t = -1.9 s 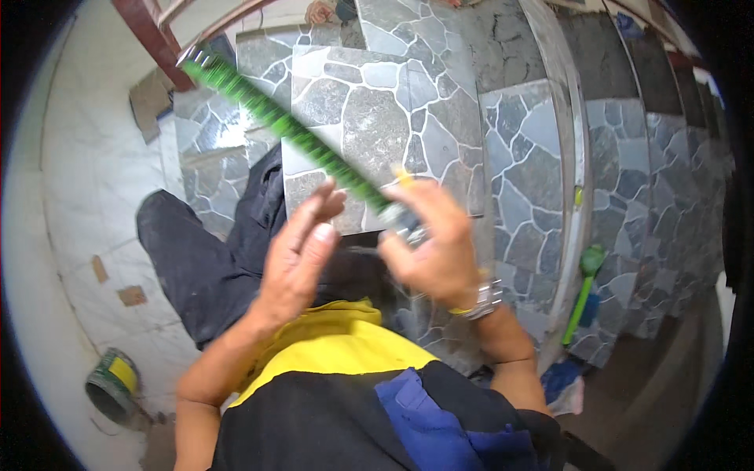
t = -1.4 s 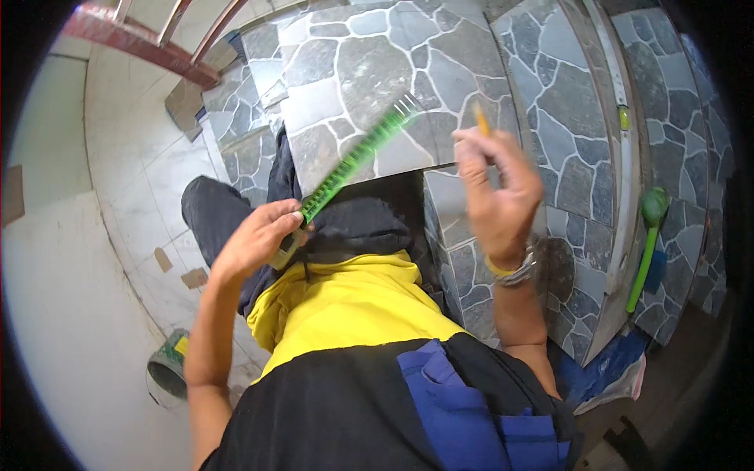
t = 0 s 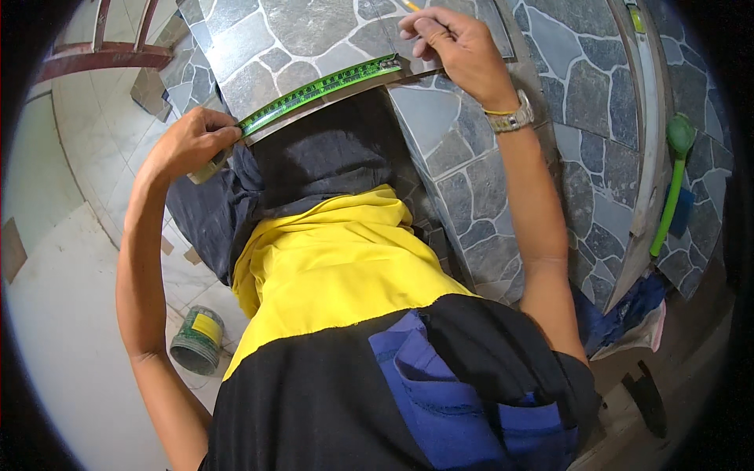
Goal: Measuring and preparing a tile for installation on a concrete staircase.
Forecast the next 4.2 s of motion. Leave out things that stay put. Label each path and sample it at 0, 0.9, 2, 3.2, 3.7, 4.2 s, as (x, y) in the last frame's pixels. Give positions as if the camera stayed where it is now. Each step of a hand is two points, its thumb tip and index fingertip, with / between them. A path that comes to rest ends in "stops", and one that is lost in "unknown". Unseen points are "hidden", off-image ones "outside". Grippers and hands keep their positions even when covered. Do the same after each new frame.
tape measure with green blade: (210, 165) (206, 175) (231, 162) (232, 155) stops
yellow pencil: (412, 7) (446, 79) (289, 129) (281, 128) stops
left hand: (237, 131)/(235, 136) (234, 139)/(232, 149) (249, 135)/(253, 129) stops
right hand: (413, 30)/(400, 33) (456, 88)/(448, 70) (306, 130)/(292, 119) (293, 129)/(279, 120) stops

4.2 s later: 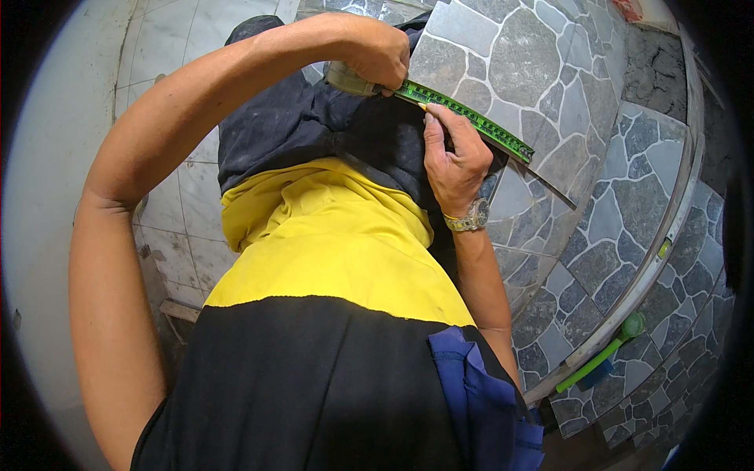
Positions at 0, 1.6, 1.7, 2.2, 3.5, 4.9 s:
tape measure with green blade: (351, 79) (355, 60) outside outside stops
yellow pencil: (424, 107) (424, 133) (451, 131) (482, 137) (504, 38) outside
left hand: (393, 82)/(387, 80) (400, 62)/(391, 61) (430, 1)/(420, 4) outside outside outside
right hand: (432, 117)/(434, 104) (445, 134)/(445, 124) (466, 140)/(466, 129) (490, 146)/(490, 135) (513, 48)/(512, 37) outside

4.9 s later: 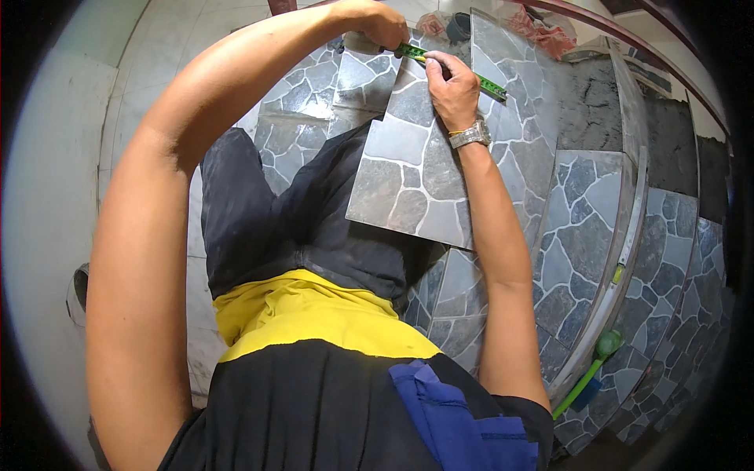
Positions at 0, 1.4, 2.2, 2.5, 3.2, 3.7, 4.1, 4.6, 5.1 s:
tape measure with green blade: (363, 42) (365, 43) (367, 54) (421, 211) (486, 314) stops
yellow pencil: (421, 59) (417, 61) (485, 115) (599, 283) hidden hidden (373, 220) (366, 235) (361, 248)
aluminum spirit level: (619, 273) (619, 273) (619, 273) (619, 273) (618, 266) (404, 127) (359, 127) stops
left hand: (392, 45)/(394, 49) (383, 48)/(396, 56) (411, 52)/(403, 61) (470, 208)/(465, 217) (493, 308)/(513, 298) (402, 104)/(395, 84) (383, 92)/(383, 81) (387, 95)/(381, 83) (383, 94)/(374, 77)
right hand: (433, 60)/(432, 54) (429, 61)/(427, 54) (494, 119)/(489, 110) (594, 295)/(597, 279) (579, 342)/(600, 340) (399, 236)/(434, 218) (345, 246)/(375, 218) (353, 247)/(349, 228) (345, 243)/(349, 220)

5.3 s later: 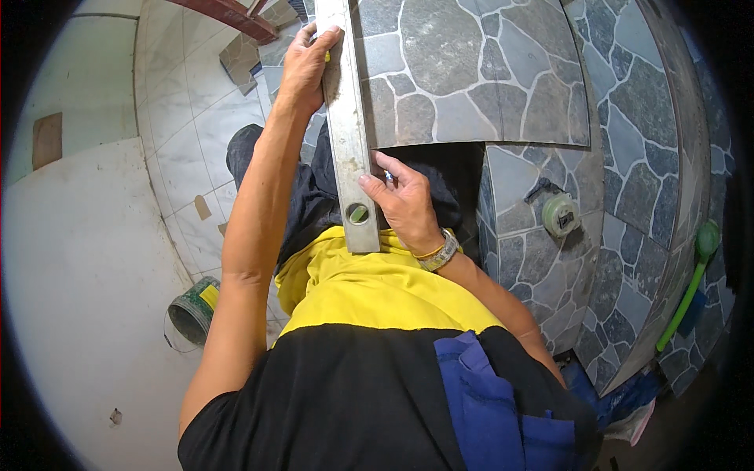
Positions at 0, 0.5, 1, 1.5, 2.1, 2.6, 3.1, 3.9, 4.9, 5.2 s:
yellow pencil: (388, 177) (388, 177) (388, 177) (389, 177) (400, 167) (390, 59) outside hidden outside (372, 20)
left hand: (337, 26)/(329, 20) (340, 26)/(329, 22) (339, 28)/(339, 26) (339, 28)/(336, 26) (341, 29)/(332, 26) (343, 28)/(339, 25) (343, 27)/(340, 23) (346, 25)/(342, 23) (349, 28)/(347, 24) (343, 24)/(341, 21)
right hand: (364, 176)/(370, 153) (364, 177)/(370, 155) (364, 178)/(370, 156) (366, 177)/(371, 155) (401, 191)/(392, 174) (407, 62)/(398, 51) outside (397, 180)/(399, 176) outside (388, 138)/(384, 135)

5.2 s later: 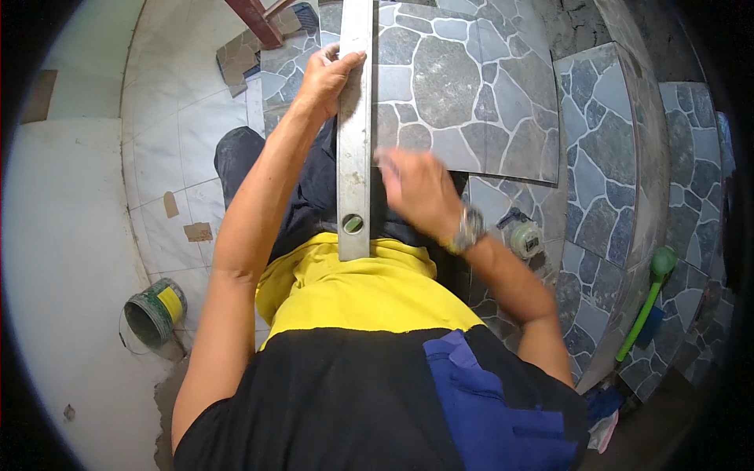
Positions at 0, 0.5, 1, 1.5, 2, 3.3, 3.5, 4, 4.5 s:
tape measure with green blade: (524, 239) (524, 239) (524, 239) (524, 239) (526, 237) (487, 223) (556, 252) (646, 195) (638, 74)
yellow pencil: (392, 53) (402, 157) (464, 181) (513, 203) (549, 221) (495, 181) (563, 212) (658, 171) hidden
aluminum spirit level: (356, 92) (360, 85) (607, 137) (658, 187) (660, 147) stops
left hand: (365, 50)/(362, 46) (361, 50)/(362, 47) (358, 62)/(356, 52) (373, 84)/(360, 60) (369, 86)/(355, 64) (476, 180)/(470, 177) outside/(391, 4) (309, 111)/(313, 110) (315, 112)/(318, 109)
right hand: (389, 162)/(385, 158) (353, 210)/(398, 157) (566, 288)/(602, 252) (640, 287)/(658, 270) (512, 245)/(544, 219) (476, 233)/(497, 181) (543, 255)/(560, 217) (644, 182)/(647, 180) (631, 54)/(634, 66)

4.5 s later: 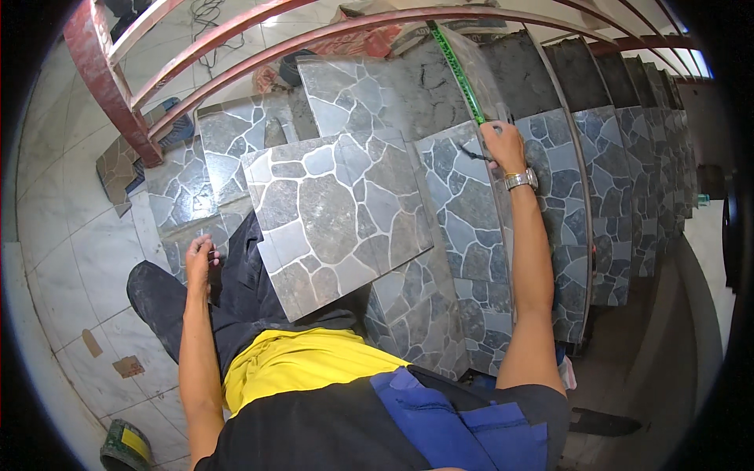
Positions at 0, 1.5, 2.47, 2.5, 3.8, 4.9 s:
tape measure with green blade: (491, 137) (509, 226) (510, 238) (511, 239) (506, 234) (487, 239)
yellow pencil: hidden (518, 207) (518, 212) (518, 213) (517, 212) (494, 222)
left hand: (208, 238)/(208, 233) (211, 245)/(213, 242) (208, 243)/(210, 240) (207, 244)/(210, 240) (258, 253)/(264, 245) (269, 267)/(267, 254)
right hand: (485, 123)/(487, 126) (504, 219)/(517, 208) (503, 235)/(518, 220) (504, 235)/(518, 220) (499, 226)/(511, 215) (480, 234)/(490, 223)

